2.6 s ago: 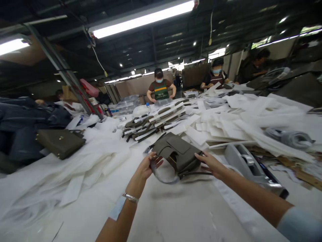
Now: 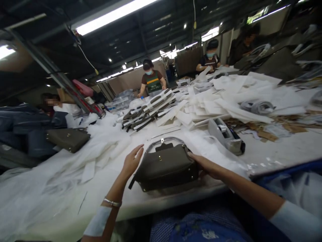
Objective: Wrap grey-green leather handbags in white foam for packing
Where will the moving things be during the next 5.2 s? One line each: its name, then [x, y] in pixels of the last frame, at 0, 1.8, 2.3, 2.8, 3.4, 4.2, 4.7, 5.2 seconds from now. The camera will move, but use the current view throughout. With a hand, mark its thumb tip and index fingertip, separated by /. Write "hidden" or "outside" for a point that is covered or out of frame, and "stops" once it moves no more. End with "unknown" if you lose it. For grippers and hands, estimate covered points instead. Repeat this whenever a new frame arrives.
thin white foam sheet: hidden hidden hidden hidden [127, 153] [155, 134] [167, 157] [166, 157]
right hand: [189, 153]/[186, 160] [159, 190]/[153, 185] unknown

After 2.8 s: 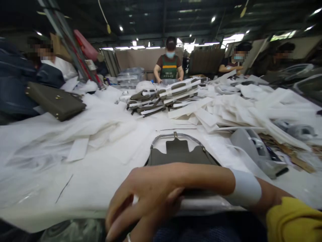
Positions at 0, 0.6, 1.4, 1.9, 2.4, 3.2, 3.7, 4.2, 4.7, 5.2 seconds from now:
thin white foam sheet: hidden [130, 140] [197, 129] [190, 160] [189, 160] [185, 167] [179, 170] [190, 169] [186, 163] [187, 163]

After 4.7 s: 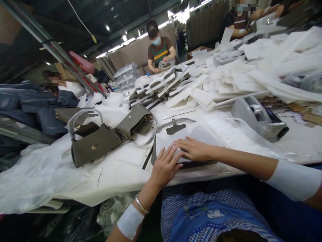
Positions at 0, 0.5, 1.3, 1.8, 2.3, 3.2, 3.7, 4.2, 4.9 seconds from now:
grey-green leather handbag: [179, 143] [179, 143] [179, 143] [179, 143] [179, 143] [179, 143] [179, 143] [179, 143] [184, 147]
thin white foam sheet: [181, 143] [182, 143] [179, 146] [178, 145] [179, 143] [175, 139] [177, 144] [181, 145] [185, 146]
left hand: [180, 165]/[181, 152] [181, 158]/[181, 145] [180, 167]/[178, 152] [175, 161]/[177, 154] [172, 163]/[174, 150] [174, 144]/[169, 139] [175, 145]/[170, 144] [176, 154]/[181, 148] [182, 161]/[182, 146]
right hand: [180, 156]/[173, 146] [177, 158]/[169, 150] [188, 157]/[179, 153] [189, 158]/[180, 151] [189, 159]/[178, 144] [185, 139]/[186, 136] [183, 143]/[188, 140] [183, 145]/[187, 139] [172, 124]/[170, 125]

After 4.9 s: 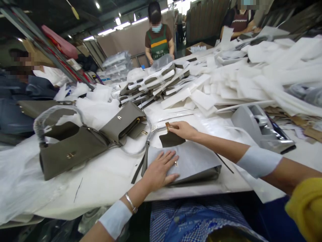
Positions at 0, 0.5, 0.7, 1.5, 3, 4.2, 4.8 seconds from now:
grey-green leather handbag: [181, 158] [177, 163] [177, 164] [178, 167] stops
thin white foam sheet: [184, 160] [177, 167] stops
left hand: [178, 176]/[179, 157] [175, 178]/[175, 162] [175, 180]/[175, 166] [176, 188]/[181, 177] stops
right hand: [169, 131]/[167, 130] [181, 162]/[172, 161] [182, 162]/[171, 163] [176, 165]/[175, 166] [176, 160]/[178, 161] stops

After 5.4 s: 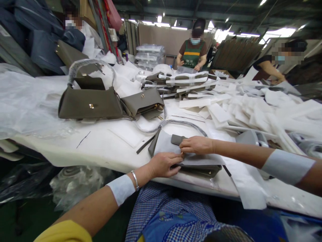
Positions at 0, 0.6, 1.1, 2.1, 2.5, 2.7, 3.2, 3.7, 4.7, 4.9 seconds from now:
left hand: [179, 168]/[184, 162] [180, 168]/[185, 161] [179, 168]/[184, 160] [178, 154]/[185, 151] [179, 155]/[184, 151] [178, 155]/[183, 153] [178, 155]/[184, 152] [177, 157]/[184, 156] [180, 157]/[185, 153] [181, 161]/[187, 155]
right hand: [186, 151]/[183, 154] [186, 150]/[185, 152] [185, 150]/[183, 153] [187, 181]/[186, 184] [187, 163]/[183, 154] [181, 157]/[179, 158] [185, 160]/[180, 157] [184, 155]/[184, 160] [194, 178]/[191, 172] [194, 172]/[190, 158]

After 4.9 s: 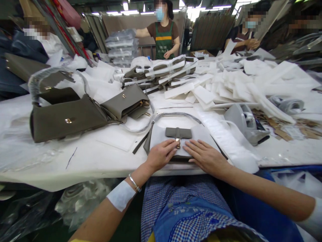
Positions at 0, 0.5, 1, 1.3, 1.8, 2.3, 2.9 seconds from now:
left hand: [176, 151]/[180, 144] [174, 159]/[180, 151] [174, 159]/[180, 150] [174, 158]/[181, 150] [180, 157]/[182, 145] [176, 152]/[187, 144] [180, 153]/[187, 144]
right hand: [190, 158]/[184, 146] [188, 155]/[184, 146] [178, 143]/[179, 142] [195, 159]/[187, 146] [194, 151]/[185, 141] [204, 109]/[202, 105] [218, 106]/[217, 94]

